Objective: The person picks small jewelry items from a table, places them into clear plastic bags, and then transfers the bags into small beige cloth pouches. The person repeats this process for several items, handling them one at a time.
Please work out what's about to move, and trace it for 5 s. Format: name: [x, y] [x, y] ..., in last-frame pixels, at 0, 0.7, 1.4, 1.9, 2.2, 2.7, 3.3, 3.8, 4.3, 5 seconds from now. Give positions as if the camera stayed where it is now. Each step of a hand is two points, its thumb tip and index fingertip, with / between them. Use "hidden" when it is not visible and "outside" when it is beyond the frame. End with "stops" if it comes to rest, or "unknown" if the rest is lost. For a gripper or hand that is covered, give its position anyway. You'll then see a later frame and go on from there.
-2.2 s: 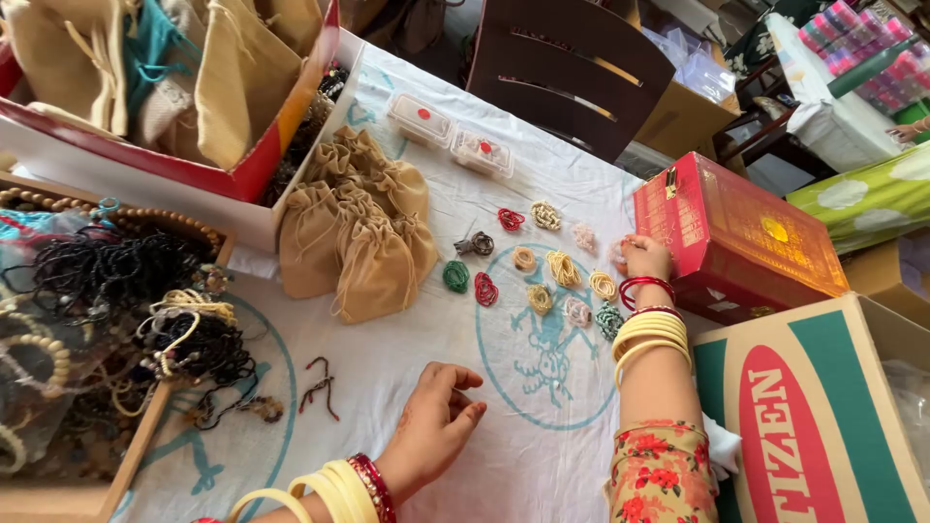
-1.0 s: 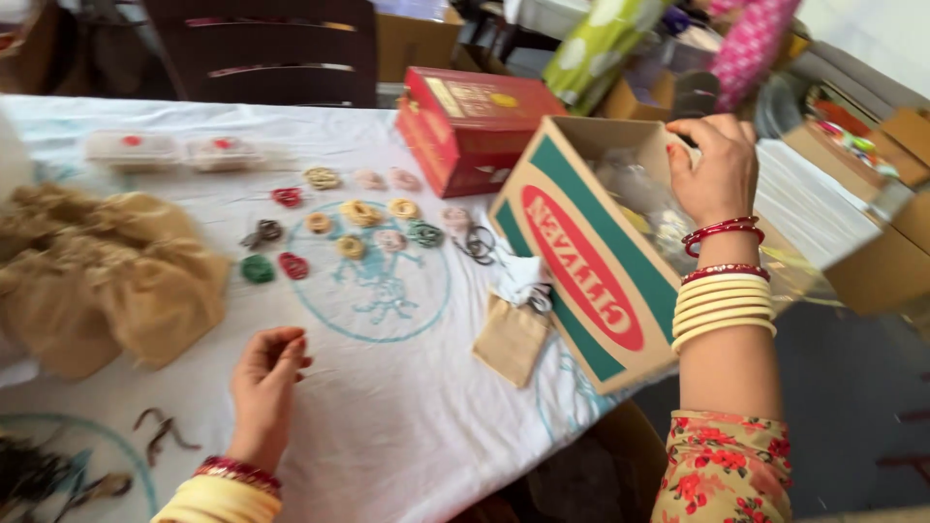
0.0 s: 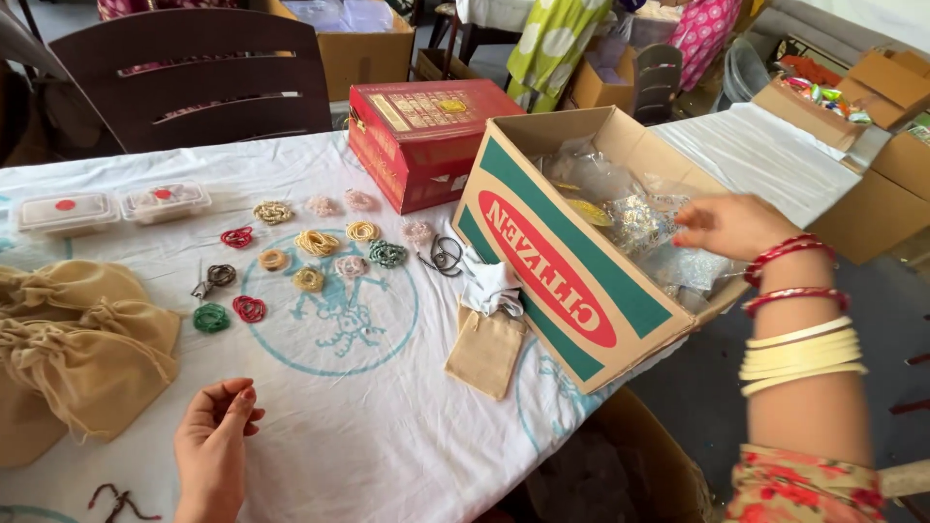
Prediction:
clear zip bag with red seal: hidden [673, 218] [817, 171] [317, 375] [321, 388] [261, 376] [297, 409] [307, 426] [299, 424] [292, 437]
green and white bead strand: [387, 254] [387, 254] [387, 254] [387, 254] [387, 254] [387, 254] [387, 254] [389, 251] [397, 243] [295, 431]
left hand: [245, 393]/[246, 386] [248, 398]/[252, 390] [267, 397]/[268, 390] [285, 402]/[309, 388] [282, 394]/[286, 393] [294, 403]/[287, 409] [311, 418]/[280, 363] [341, 431]/[297, 377] [338, 430]/[293, 376] [325, 463]/[330, 386]
right hand: [679, 236]/[680, 216] [701, 198]/[696, 212] [783, 203]/[824, 181] [359, 354]/[357, 333] [331, 357]/[326, 342] [300, 416]/[288, 395] [311, 387]/[307, 379] [386, 264]/[389, 230] [389, 256]/[382, 243] [314, 435]/[275, 419]

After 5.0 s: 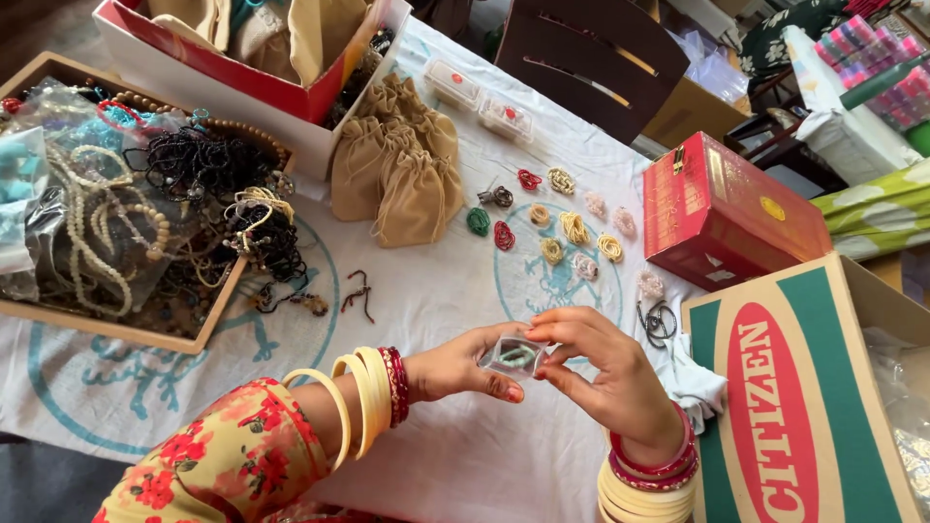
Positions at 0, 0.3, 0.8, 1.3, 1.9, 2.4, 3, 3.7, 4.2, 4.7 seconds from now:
clear zip bag with red seal: [514, 357] [508, 371] [544, 338] [523, 329] [513, 333] [514, 342] [519, 338] [592, 302] [692, 311] [719, 345]
green and white bead strand: [516, 354] [496, 397] [535, 367] [520, 339] [503, 347] [511, 352] [511, 350] [578, 313] [666, 321] [690, 348]
left hand: [521, 397]/[547, 344] [509, 386]/[553, 331] [518, 366]/[538, 343] [516, 331]/[517, 319] [516, 327]/[512, 314] [521, 326]/[512, 319] [516, 318]/[503, 311] [501, 305]/[488, 271] [495, 302]/[485, 282] [494, 299]/[482, 271]
right hand: [542, 372]/[532, 337] [533, 390]/[530, 354] [597, 325]/[597, 318] [552, 334]/[552, 329] [532, 333]/[537, 329] [535, 329]/[546, 328] [529, 326]/[537, 312] [624, 297]/[628, 290] [733, 317]/[746, 305] [822, 382]/[882, 373]

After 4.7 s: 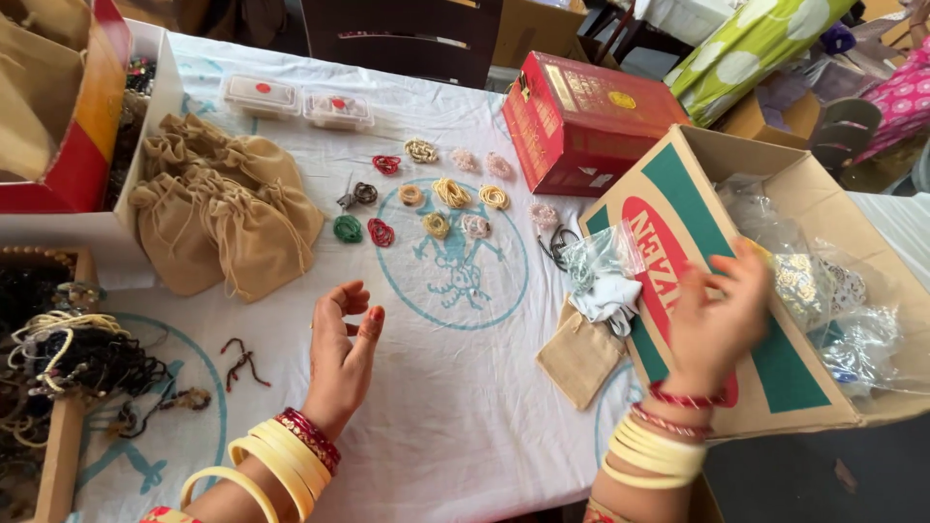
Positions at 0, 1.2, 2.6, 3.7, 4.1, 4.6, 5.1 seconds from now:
plain clear plastic bag: hidden [852, 314] [405, 304] [412, 272] [394, 291] [397, 308] [420, 336]
left hand: [376, 308]/[356, 283] [391, 331]/[388, 318] [462, 396]/[453, 346] [432, 364]/[427, 344] [320, 339]/[366, 261] [347, 338]/[366, 269] [377, 358]/[371, 268]
right hand: [696, 266]/[739, 240] [895, 310]/[897, 301] [429, 314]/[432, 319] [458, 329]/[445, 287] [429, 362]/[392, 335] [407, 391]/[381, 364] [404, 383]/[386, 359]

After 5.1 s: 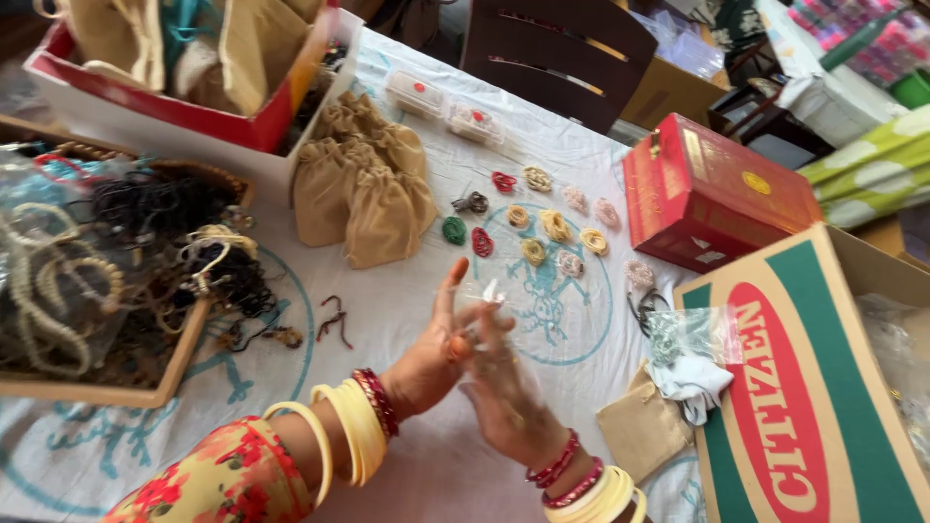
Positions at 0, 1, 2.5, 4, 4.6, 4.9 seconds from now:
plain clear plastic bag: [497, 337] [495, 337] [463, 332] [464, 309] [456, 314] [488, 335]
pale pink bead strand: [641, 276] [641, 276] [633, 272] [526, 339] [447, 317] [488, 347]
left hand: [461, 342]/[465, 263] [490, 343]/[469, 290] [407, 275]/[454, 281] [378, 276]/[438, 279] [387, 281]/[451, 286] [438, 296]/[493, 313]
right hand: [465, 378]/[462, 347] [473, 375]/[465, 329] [626, 279]/[627, 257] [527, 358]/[531, 320] [507, 347]/[531, 306] [541, 359]/[550, 347]

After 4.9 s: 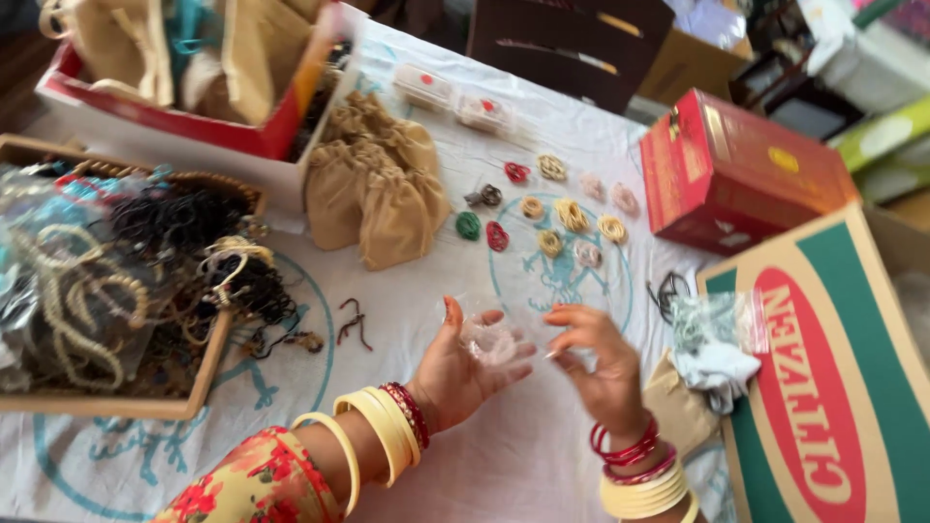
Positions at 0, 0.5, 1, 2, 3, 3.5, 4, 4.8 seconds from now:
plain clear plastic bag: [491, 334] [549, 351] [515, 326] [523, 310] [512, 321] [507, 318] [513, 322] [505, 330]
pale pink bead strand: [491, 346] [612, 361] [568, 337] [564, 319] [548, 326] [543, 327] [551, 328] [535, 340]
left hand: [439, 298]/[495, 311] [512, 359]/[511, 327] [472, 309]/[469, 294] [482, 310]/[482, 305] [480, 301]/[470, 304] [458, 290]/[457, 287] [491, 329]/[485, 301] [482, 310]/[482, 308]
right hand: [542, 358]/[551, 346] [581, 320]/[577, 315] [573, 304]/[565, 296] [555, 314]/[554, 307] [555, 315]/[546, 308] [560, 316]/[570, 315] [546, 322]/[552, 309] [547, 315]/[538, 313]

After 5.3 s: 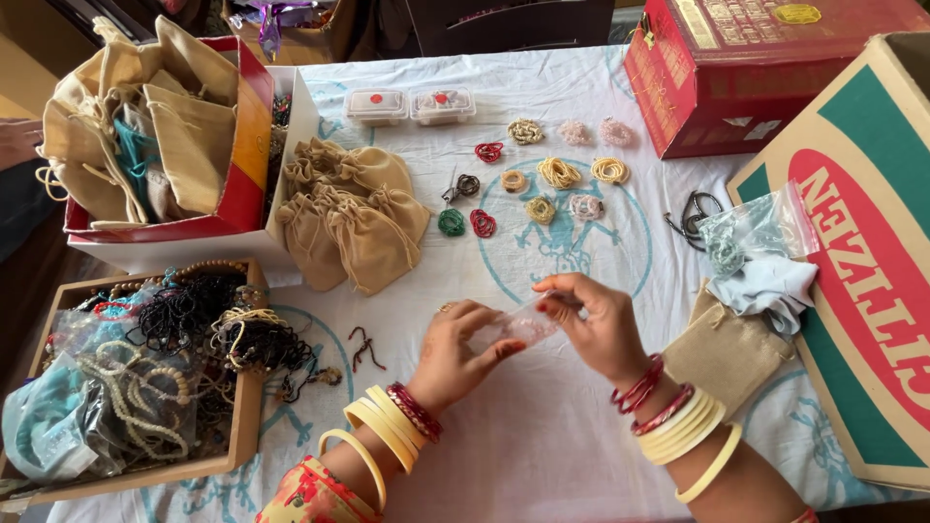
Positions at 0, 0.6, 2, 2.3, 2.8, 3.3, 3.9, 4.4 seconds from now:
plain clear plastic bag: [525, 323] [514, 315] [508, 311] [509, 314] [510, 308] [502, 303] [508, 317] [508, 297]
pale pink bead strand: [526, 328] [511, 318] [509, 327] [510, 325] [510, 322] [503, 322] [508, 324] [508, 299]
left hand: [513, 336]/[501, 316] [510, 329]/[512, 308] [490, 317]/[485, 299] [483, 311]/[474, 304] [488, 315]/[471, 283] [484, 311]/[482, 291] [500, 332]/[487, 305] [500, 325]/[481, 284]
right hand: [536, 307]/[536, 291] [529, 324]/[529, 307] [536, 304]/[529, 291] [539, 298]/[542, 286] [534, 304]/[543, 262] [521, 329]/[515, 287] [530, 316]/[528, 302] [526, 315]/[521, 271]

